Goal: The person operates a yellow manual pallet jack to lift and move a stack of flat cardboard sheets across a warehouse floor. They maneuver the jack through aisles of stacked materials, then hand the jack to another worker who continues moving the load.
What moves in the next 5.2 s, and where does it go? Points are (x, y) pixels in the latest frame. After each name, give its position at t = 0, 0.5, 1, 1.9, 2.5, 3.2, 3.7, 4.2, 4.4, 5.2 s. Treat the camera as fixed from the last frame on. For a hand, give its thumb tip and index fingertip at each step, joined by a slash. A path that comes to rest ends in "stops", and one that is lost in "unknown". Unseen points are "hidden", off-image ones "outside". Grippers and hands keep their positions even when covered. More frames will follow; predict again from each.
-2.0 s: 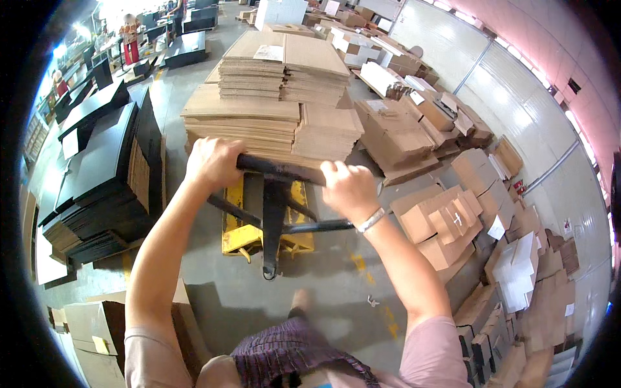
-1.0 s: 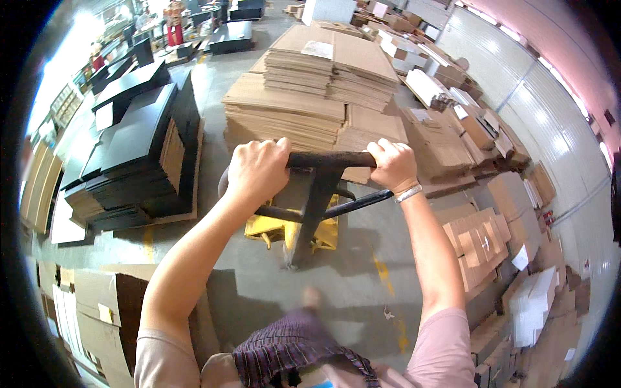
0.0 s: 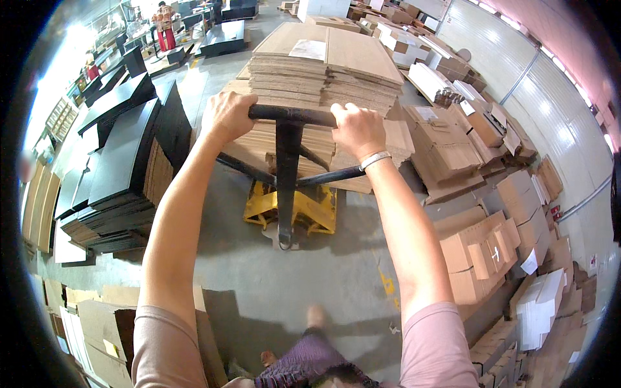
yellow manual pallet jack: (289, 206) (293, 179) (298, 169) (283, 189) (268, 221) (267, 213) (262, 214) (254, 221) (261, 216) (266, 216)
pallet stack of flat brown sheets: (315, 102) (315, 102) (315, 102) (315, 102) (296, 117) (298, 111) (298, 111) (287, 112) (291, 112) (297, 111)
left hand: (254, 115)/(248, 108) (260, 91)/(255, 86) (264, 80)/(260, 73) (230, 152)/(227, 145) (245, 364)/(242, 359) (244, 350)/(244, 342) (246, 350)/(248, 340) (241, 350)/(244, 342) (242, 357)/(244, 350) (247, 362)/(250, 358)
right hand: (340, 120)/(340, 118) (336, 95)/(335, 96) (332, 81)/(332, 83) (331, 160)/(326, 160) (296, 369)/(296, 355) (297, 356)/(296, 350) (297, 356)/(293, 348) (288, 363)/(291, 356) (291, 363)/(294, 355) (290, 364)/(290, 361)

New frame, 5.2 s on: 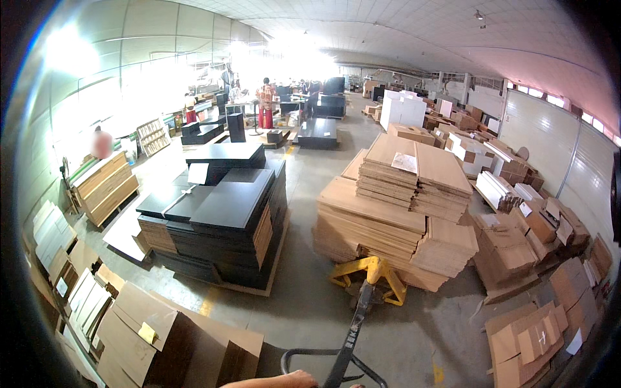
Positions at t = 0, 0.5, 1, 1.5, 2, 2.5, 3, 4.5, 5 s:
left hand: outside outside outside/(306, 387) (314, 386)/(315, 382) (318, 368)/(323, 362) (311, 384)/(312, 376) outside/(303, 387) (307, 382)/(308, 376) outside/(303, 385)
right hand: outside outside outside outside (357, 379)/(359, 376) outside/(349, 385) outside outside outside

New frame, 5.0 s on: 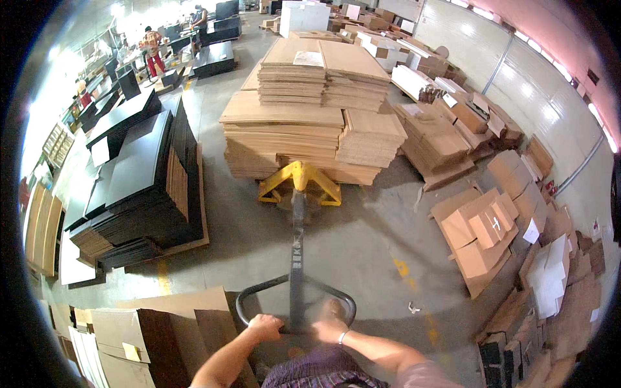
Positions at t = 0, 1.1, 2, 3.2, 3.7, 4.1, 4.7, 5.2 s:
yellow manual pallet jack: (299, 184) (319, 190) (276, 198) (303, 170) (301, 169) (296, 177) (286, 165) (278, 155)
pallet stack of flat brown sheets: (312, 113) (341, 116) (280, 117) (317, 99) (315, 99) (312, 105) (299, 99) (290, 96)
left hand: (279, 336)/(278, 328) (266, 328)/(267, 321) (280, 318)/(279, 316) (275, 336)/(272, 335) (273, 310)/(269, 303) (275, 338)/(274, 332) (260, 221)/(259, 210) (272, 133)/(268, 121)
right hand: (317, 332)/(319, 331) (314, 326)/(314, 326) (315, 322)/(319, 317) (311, 328)/(316, 333) (321, 306)/(318, 302) (313, 335)/(314, 334) (335, 227)/(342, 219) (332, 137)/(344, 132)

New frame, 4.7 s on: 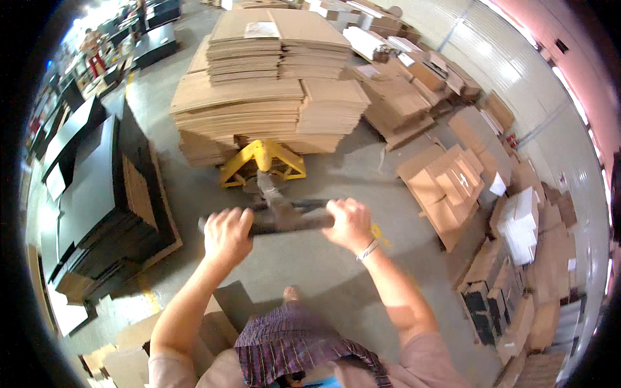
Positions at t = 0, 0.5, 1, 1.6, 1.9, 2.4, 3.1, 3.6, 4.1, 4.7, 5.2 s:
yellow manual pallet jack: (263, 165) (251, 154) (231, 140) (223, 112) (222, 101) (235, 104) (255, 112) (301, 136) (302, 144) (287, 114) (280, 98)
pallet stack of flat brown sheets: (269, 85) (256, 82) (243, 65) (233, 49) (230, 50) (246, 57) (272, 85) stops
left hand: (246, 232)/(243, 223) (239, 129)/(233, 116) (194, 104)/(191, 94) (234, 54)/(230, 50) (246, 47)/(242, 41) (244, 43)/(239, 38) (242, 42)/(238, 40) (190, 58)/(195, 45) (169, 67)/(177, 53) (219, 48)/(220, 41) (235, 45)/(232, 43)
right hand: (326, 222)/(333, 214) (309, 125)/(322, 117) (248, 115)/(266, 106) (297, 61)/(298, 54) (303, 56)/(306, 49) (300, 51)/(305, 46) (299, 50)/(303, 47) (263, 56)/(265, 57) (260, 63)/(262, 63) (289, 48)/(291, 51) (296, 51)/(296, 50)

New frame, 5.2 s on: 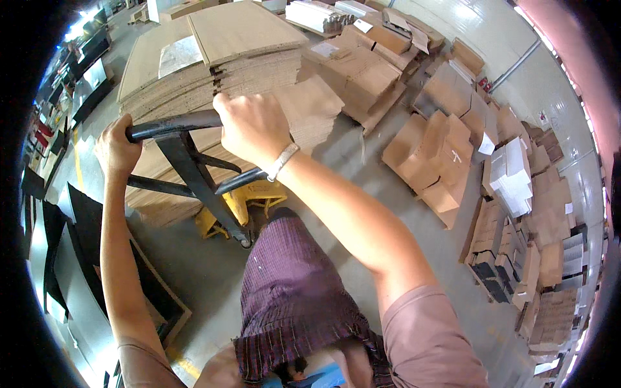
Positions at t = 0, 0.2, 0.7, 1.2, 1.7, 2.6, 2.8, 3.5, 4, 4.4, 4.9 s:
yellow manual pallet jack: (236, 206) (232, 200) (221, 185) (234, 207) (324, 225) (418, 264) (439, 285) (480, 348) (482, 356) (500, 346) (510, 327)
left hand: (134, 131)/(128, 132) (132, 133)/(127, 131) (137, 143)/(124, 153) (142, 158)/(137, 160) (168, 304)/(162, 321) (395, 378)/(382, 382) (409, 384)/(412, 386) (479, 353)/(480, 355) (494, 347)/(494, 348) (508, 342)/(508, 344) (516, 336)/(517, 338)
right hand: (230, 116)/(228, 112) (232, 119)/(230, 110) (240, 136)/(240, 127) (261, 147)/(261, 131) (303, 300)/(300, 293) (427, 334)/(427, 332) (448, 332)/(447, 332) (494, 319)/(493, 317) (499, 312)/(496, 311) (514, 312)/(514, 311) (522, 311)/(522, 308)

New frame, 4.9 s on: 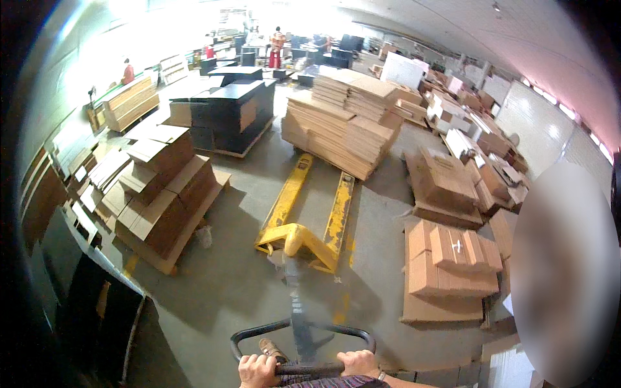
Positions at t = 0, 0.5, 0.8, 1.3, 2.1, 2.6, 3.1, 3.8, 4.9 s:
yellow manual pallet jack: (296, 241) (309, 295) (298, 361) outside outside outside outside outside outside
left hand: (277, 366)/(271, 365) outside outside outside (242, 355)/(228, 352) (254, 386)/(242, 386) outside outside outside
right hand: (338, 368)/(344, 361) outside outside unknown

